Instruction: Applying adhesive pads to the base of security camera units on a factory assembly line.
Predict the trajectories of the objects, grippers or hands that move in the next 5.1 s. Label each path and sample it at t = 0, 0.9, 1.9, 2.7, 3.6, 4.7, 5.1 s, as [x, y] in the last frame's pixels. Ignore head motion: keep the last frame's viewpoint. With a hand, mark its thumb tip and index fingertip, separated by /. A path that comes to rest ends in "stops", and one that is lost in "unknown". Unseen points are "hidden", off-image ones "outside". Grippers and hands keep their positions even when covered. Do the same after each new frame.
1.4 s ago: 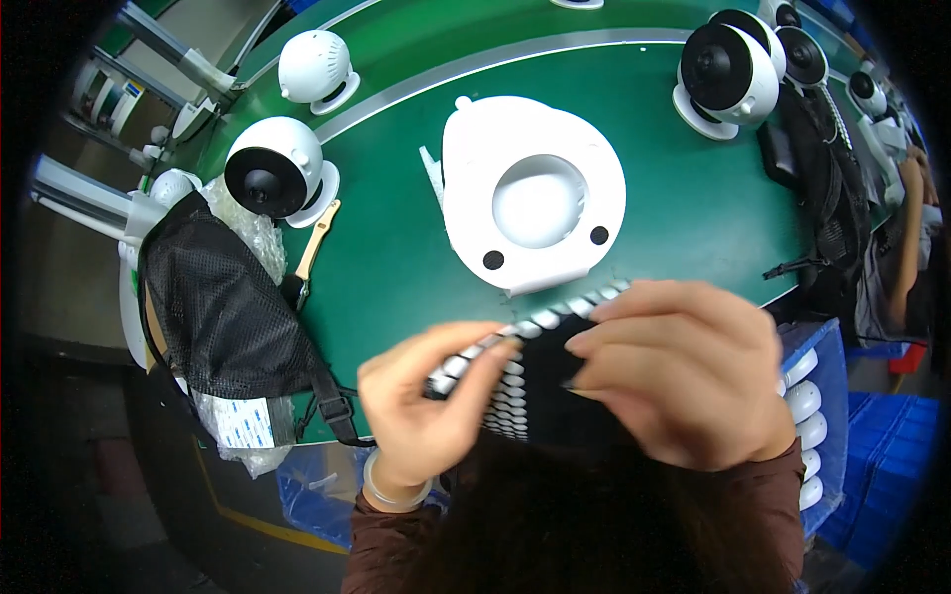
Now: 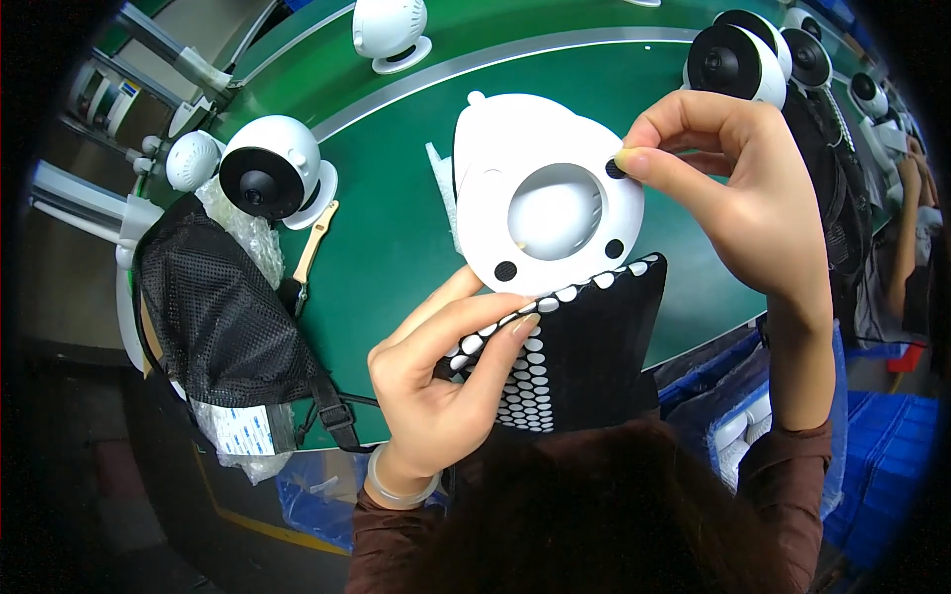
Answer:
black adhesive pad sheet: [562, 349] [538, 394] [560, 359] [562, 369] [499, 422] [494, 392] [497, 399]
white spherical security camera: [544, 193] [549, 195] [532, 198] [526, 204] outside outside outside
white spherical security camera: [195, 160] [195, 160] [195, 160] [195, 160] [195, 160] [340, 4] [488, 81]
left hand: [518, 326]/[518, 294] [516, 367]/[515, 333] [524, 323]/[519, 301] [535, 319]/[531, 301] [474, 387]/[473, 376] [469, 387]/[470, 378] [477, 361]/[470, 349]
right hand: [628, 157]/[636, 155] [604, 351]/[593, 325] [543, 182]/[550, 155] [540, 166]/[559, 159] [428, 6]/[436, 1] [377, 53]/outside [531, 39]/[514, 53]

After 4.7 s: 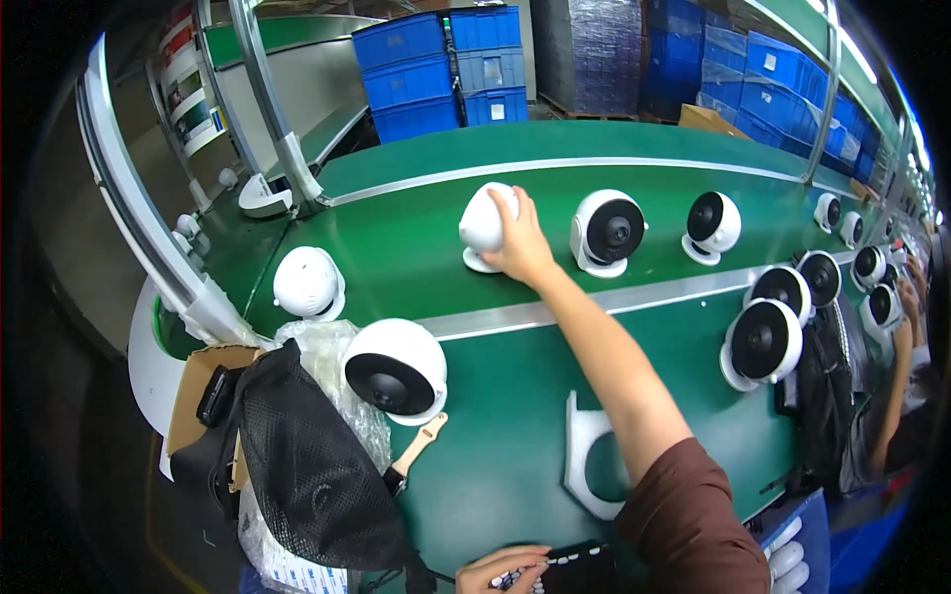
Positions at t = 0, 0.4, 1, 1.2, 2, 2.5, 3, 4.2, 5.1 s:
black adhesive pad sheet: [562, 572] [567, 577] [593, 586] outside outside [612, 580] [623, 574] stops
white spherical security camera: [490, 224] [634, 394] [637, 482] [637, 482] [637, 482] [637, 482] [645, 477] [641, 472] [631, 476]
left hand: [542, 568]/[544, 562] [555, 552]/[554, 545] [570, 559]/[571, 553] [577, 585]/[581, 582] [606, 570]/[611, 569] [594, 547]/[592, 543] [618, 547]/[620, 536] stops
right hand: [482, 254]/[494, 189] [647, 340]/[618, 323] [691, 445]/[695, 412] [650, 577]/[654, 559] [665, 558]/[672, 559] [660, 541]/[664, 544] [642, 513]/[645, 508] stops

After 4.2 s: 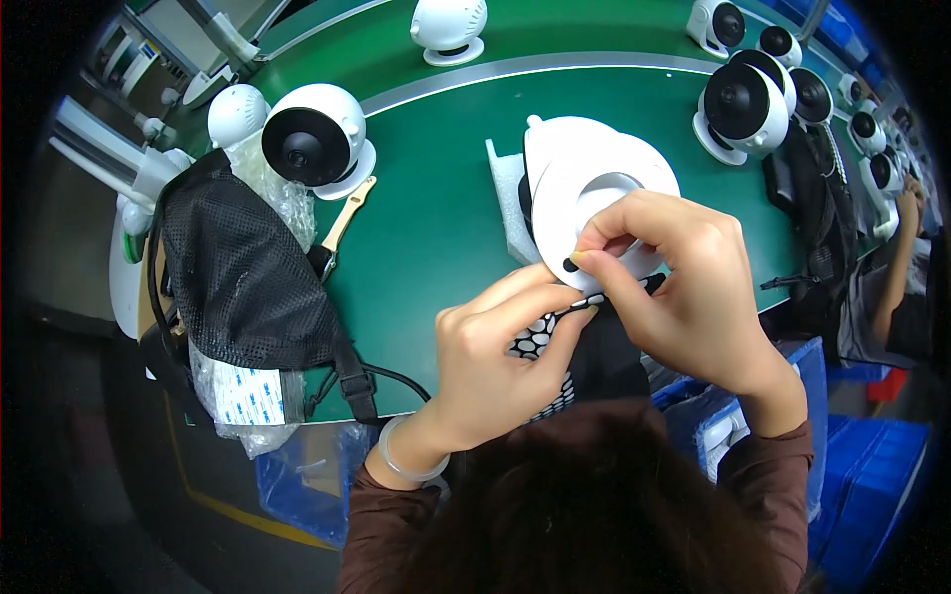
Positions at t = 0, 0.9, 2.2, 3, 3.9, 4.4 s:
black adhesive pad sheet: [591, 353] [587, 350] [502, 370] [492, 397] [460, 375] [495, 367]
white spherical security camera: [597, 193] [584, 200] [575, 200] stops
white spherical security camera: [238, 116] [238, 116] [238, 116] [238, 116] [238, 116] [465, 15]
left hand: [578, 315]/[576, 295] [580, 308]/[576, 294] [466, 356]/[460, 344] [436, 393]/[430, 378] [396, 368]/[389, 346] [461, 349]/[457, 335]
right hand: [598, 257]/[604, 247] [606, 256]/[608, 243] [661, 332]/[659, 339] [570, 390]/[580, 385] [675, 214]/[675, 185] [438, 33]/outside

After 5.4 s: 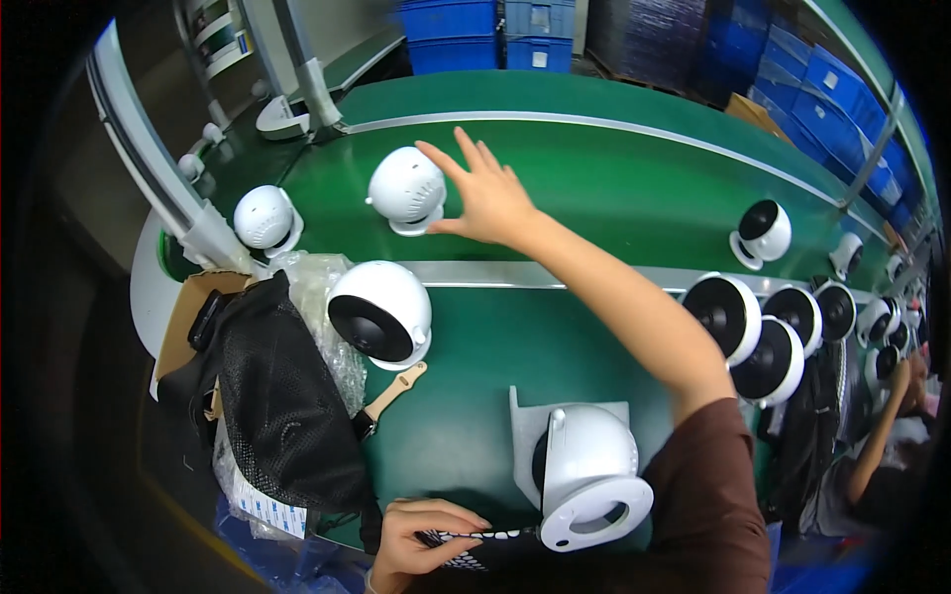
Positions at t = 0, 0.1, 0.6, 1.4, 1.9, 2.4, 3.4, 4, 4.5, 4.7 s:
black adhesive pad sheet: [490, 549] [484, 549] [492, 548] [536, 580] outside [538, 586] [553, 569] [556, 571] [541, 574] [541, 587]
white spherical security camera: [407, 189] [407, 189] [549, 209] [757, 481] stops
left hand: [476, 537]/[474, 531] [474, 536]/[473, 528] [469, 543]/[469, 536] [511, 558]/[518, 552] [529, 564]/[541, 562] [532, 561]/[545, 556] [549, 542]/[558, 531] [551, 544]/[561, 533] [535, 548]/[540, 540] [539, 565]/[544, 555]
right hand: [441, 232]/[425, 146] [417, 228]/[394, 151] [566, 263]/[561, 149] [715, 541]/[726, 518] [591, 575]/[600, 563] [610, 558]/[611, 562] [644, 504]/[648, 497] [642, 508]/[647, 501] [655, 520]/[661, 510] [586, 566]/[597, 556]

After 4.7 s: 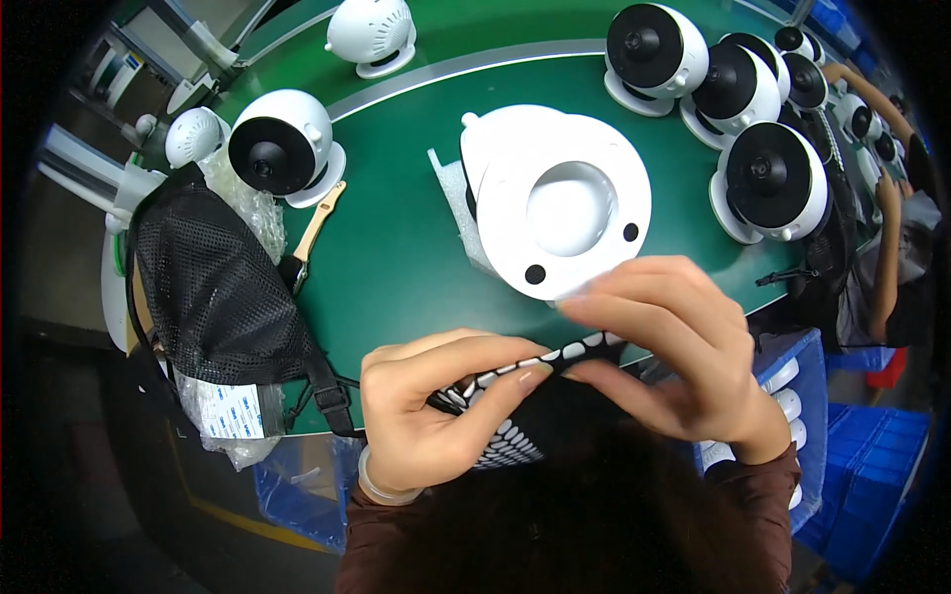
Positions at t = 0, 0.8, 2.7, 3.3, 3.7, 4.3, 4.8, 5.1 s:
black adhesive pad sheet: [535, 401] [565, 391] [582, 357] [583, 342] [579, 341] [551, 377] [554, 384] [558, 381]
small round black pad: hidden hidden [632, 150] [609, 160] [600, 157] stops
left hand: [525, 368]/[523, 344] [555, 365]/[550, 348] [535, 351]/[535, 327] [534, 340]/[542, 309] [526, 340]/[533, 310] [504, 372]/[524, 341] [498, 374]/[526, 341] [503, 368]/[530, 334]
right hand: [596, 353]/[599, 313] [616, 355]/[609, 328] [645, 141]/[647, 143] [628, 150]/[633, 149] [638, 146]/[650, 130] [596, 344]/[585, 327] [605, 340]/[597, 323] [614, 333]/[608, 319]

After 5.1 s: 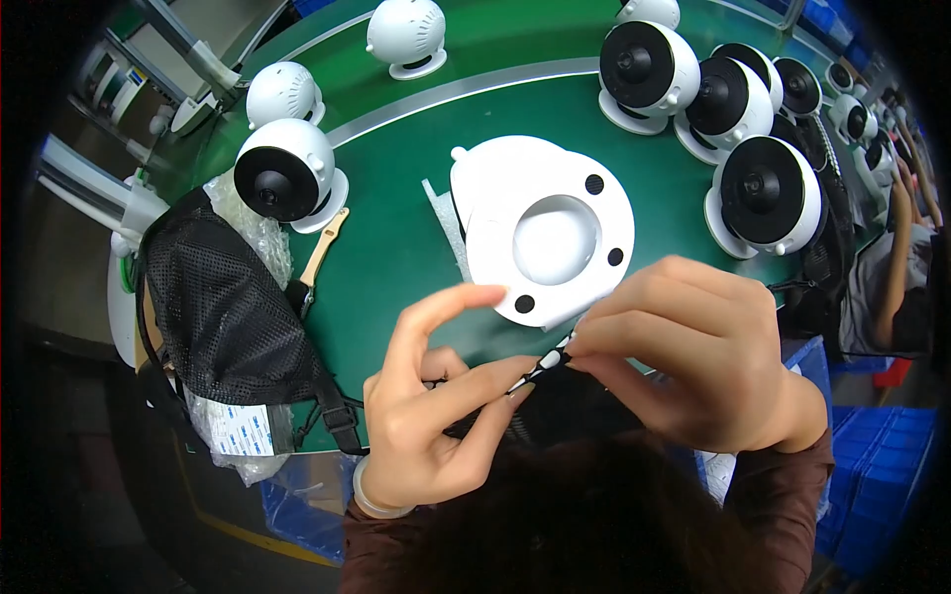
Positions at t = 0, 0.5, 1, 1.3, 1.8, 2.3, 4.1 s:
black adhesive pad sheet: [553, 401] [520, 398] [551, 377] [552, 374] [550, 375] [500, 377] [488, 381]
white spherical security camera: [542, 227] [542, 227] [546, 226] [548, 225] [558, 226] [552, 173] [370, 41]
white spherical security camera: [282, 97] [282, 97] [282, 97] [282, 97] [282, 97] [282, 97] [454, 10]
white foam ring holder: [447, 227] [447, 227] [447, 227] [447, 227] [447, 227] [507, 249] [511, 244]
small round black pad: [525, 304] [525, 304] [525, 304] [525, 304] [525, 304] [600, 214] hidden
small round black pad: [615, 257] [615, 257] hidden hidden hidden [629, 135] hidden
small round black pad: [594, 184] [594, 184] [594, 184] [594, 184] [594, 184] [522, 98] hidden
small round black pad: hidden hidden [508, 233] [511, 237] [504, 241] [477, 172] hidden
left hand: [502, 389]/[526, 357] [494, 383]/[504, 356] [505, 372]/[513, 355] [507, 372]/[513, 354] [508, 373]/[513, 356] [463, 380]/[461, 369] [454, 380]/[449, 359]
right hand: [606, 354]/[597, 343] [582, 388]/[577, 381] [541, 216]/[537, 201] [545, 221]/[539, 209] [538, 214]/[541, 191] [481, 87]/[521, 130] outside/[493, 0]

